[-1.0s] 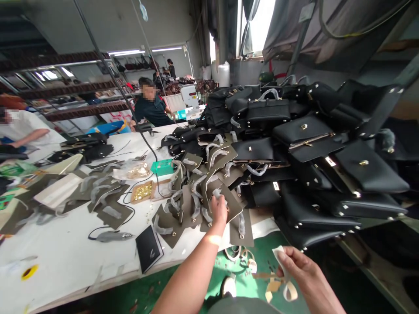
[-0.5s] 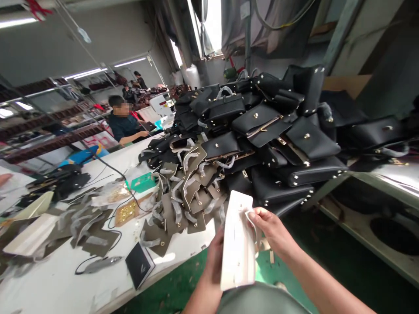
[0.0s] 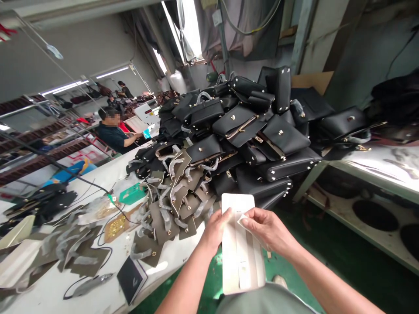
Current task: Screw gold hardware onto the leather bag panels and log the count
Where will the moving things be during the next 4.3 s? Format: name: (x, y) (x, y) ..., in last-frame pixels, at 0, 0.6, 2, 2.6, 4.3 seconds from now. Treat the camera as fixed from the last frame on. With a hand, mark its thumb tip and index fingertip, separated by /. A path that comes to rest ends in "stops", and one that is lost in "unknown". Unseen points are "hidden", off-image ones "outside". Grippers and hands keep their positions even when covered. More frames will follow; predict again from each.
olive leather bag panel with cream backing: (242, 244) (250, 244) (243, 255) (224, 228) outside
tape strip with tan backing: (244, 222) (270, 249) (262, 249) (259, 252) hidden
left hand: (235, 208)/(239, 210) (252, 218)/(254, 207) (236, 223)/(237, 216) (235, 242)/(240, 234) outside
right hand: (243, 220)/(246, 227) (249, 213)/(257, 223) (256, 250)/(269, 265) (255, 251)/(264, 264) unknown

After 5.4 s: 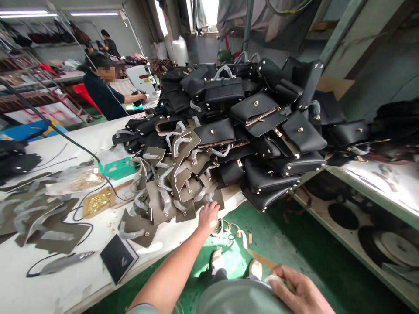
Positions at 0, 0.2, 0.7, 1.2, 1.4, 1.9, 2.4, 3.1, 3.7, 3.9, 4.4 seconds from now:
olive leather bag panel with cream backing: (210, 197) (215, 203) (251, 213) (279, 214) (272, 203) (290, 228) (307, 247) (301, 240) (297, 236) (302, 233) (309, 245)
tape strip with tan backing: (267, 269) (258, 250) (256, 240) (309, 259) (338, 269) (340, 273) (330, 228) hidden hidden hidden (344, 288)
left hand: (215, 213)/(221, 207) (215, 202)/(218, 198) (245, 216)/(245, 220) (270, 216)/(267, 212) (264, 207)/(257, 202) (286, 237)/(274, 226) (326, 221)/(318, 212) (323, 217)/(313, 210) (318, 220)/(310, 213) (311, 217)/(308, 216) (309, 223)/(309, 223)
right hand: (269, 274)/(275, 291) (260, 251)/(265, 266) (243, 220)/(251, 232) (270, 223)/(275, 237) (286, 264)/(294, 280) (327, 223)/(321, 237) (336, 234)/(338, 244) (324, 226)/(324, 241) (312, 226)/(321, 246) (317, 228)/(330, 251) (322, 235)/(330, 255)

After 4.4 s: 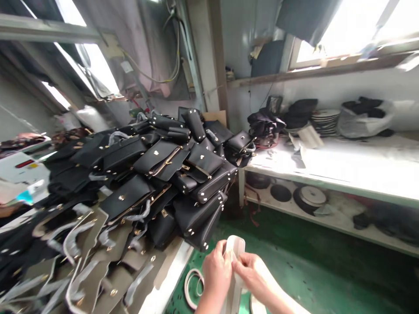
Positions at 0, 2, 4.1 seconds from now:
olive leather bag panel with cream backing: (234, 272) (383, 137) hidden
tape strip with tan backing: (257, 305) (380, 289) outside
left hand: (227, 248)/(230, 245) (339, 156)/(322, 152) (54, 298)/(55, 289)
right hand: (230, 257)/(246, 272) (316, 255)/(310, 267) outside

